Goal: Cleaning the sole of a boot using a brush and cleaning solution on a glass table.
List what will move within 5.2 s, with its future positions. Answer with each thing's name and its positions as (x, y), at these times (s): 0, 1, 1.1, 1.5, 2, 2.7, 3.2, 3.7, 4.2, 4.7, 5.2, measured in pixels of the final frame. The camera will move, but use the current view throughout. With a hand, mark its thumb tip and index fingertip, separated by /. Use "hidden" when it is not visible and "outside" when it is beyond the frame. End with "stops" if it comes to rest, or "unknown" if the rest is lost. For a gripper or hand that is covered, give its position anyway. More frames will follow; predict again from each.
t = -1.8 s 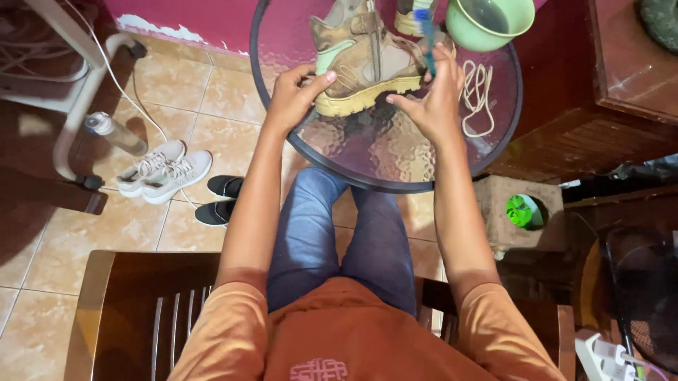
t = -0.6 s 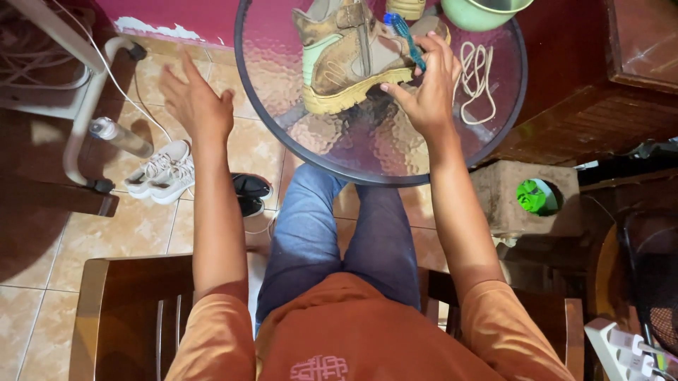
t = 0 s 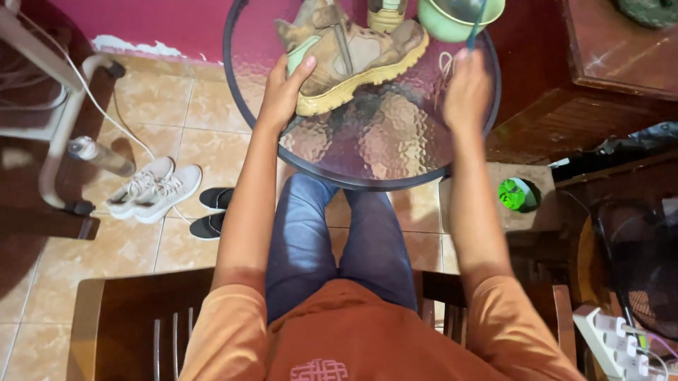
tan boot with yellow sole: (350, 58) (337, 47) (338, 50) (332, 56) (333, 55) (334, 57) (332, 55) (334, 57) stops
blue toothbrush: (476, 26) (498, 29) (499, 33) (380, 113) (357, 114) (348, 116) (362, 110) (367, 122) stops
left hand: (312, 58)/(301, 46) (308, 52)/(269, 31) (307, 56)/(273, 35) (309, 59)/(278, 38) (311, 65)/(265, 45) (311, 65)/(266, 43) (310, 64)/(267, 42) (309, 63)/(265, 47) (316, 65)/(271, 28) (303, 56)/(264, 46) (304, 57)/(266, 30)
right hand: (465, 51)/(458, 63) (511, 36)/(510, 36) (517, 41)/(512, 46) (406, 121)/(406, 130) (373, 121)/(378, 131) (361, 123)/(369, 130) (375, 127)/(375, 127) (380, 137)/(379, 142) (385, 136)/(386, 147) stops

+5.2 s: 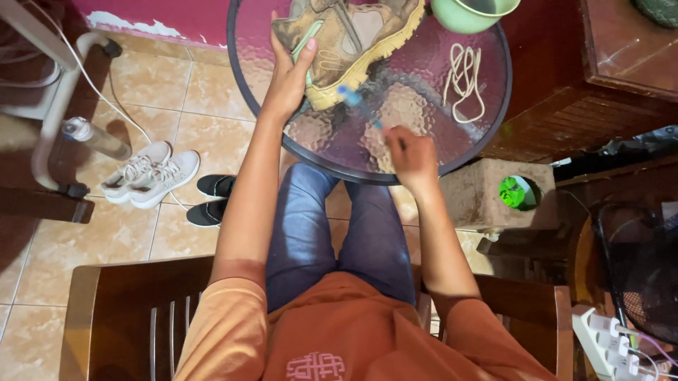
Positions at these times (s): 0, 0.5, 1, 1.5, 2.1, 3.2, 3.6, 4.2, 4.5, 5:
blue toothbrush: (370, 116) (349, 125) (364, 100) (357, 94) (369, 86) (350, 77) (369, 57) (349, 81) stops
left hand: (311, 42)/(272, 11) (309, 44)/(269, 32) (307, 42)/(271, 29) (307, 40)/(275, 27) (306, 41)/(295, 13) (301, 32)/(283, 17) (302, 33)/(281, 21) (307, 37)/(286, 19) stops
right hand: (395, 128)/(392, 140) (372, 134)/(372, 141) (375, 123)/(371, 130) (371, 115)/(376, 132) (378, 104)/(375, 108) (373, 75)/(375, 79) (380, 66)/(385, 83) (372, 78)/(371, 87) (371, 76)/(373, 91) (371, 76)/(371, 84)

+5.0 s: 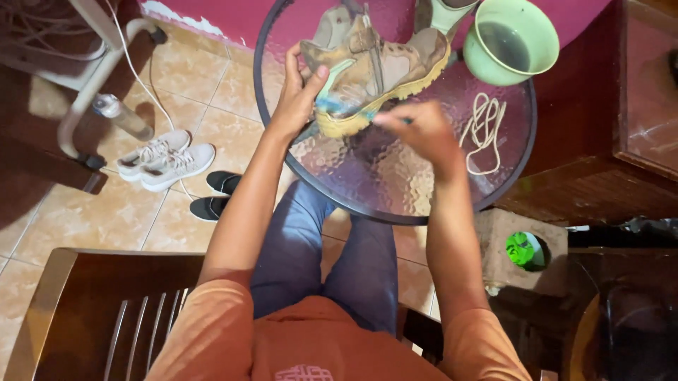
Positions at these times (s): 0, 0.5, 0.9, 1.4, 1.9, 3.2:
blue toothbrush: (361, 113) (379, 94) (391, 89) (370, 105) (361, 109) (384, 108)
left hand: (326, 69)/(313, 44) (325, 70)/(315, 44) (326, 68)/(314, 43) (325, 67)/(316, 45) (326, 67)/(316, 43) (318, 63)/(292, 45)
right hand: (382, 115)/(382, 121) (391, 106)/(390, 111) (406, 97)/(404, 99) (392, 107)/(391, 113) (383, 111)/(386, 126) (402, 111)/(403, 116)

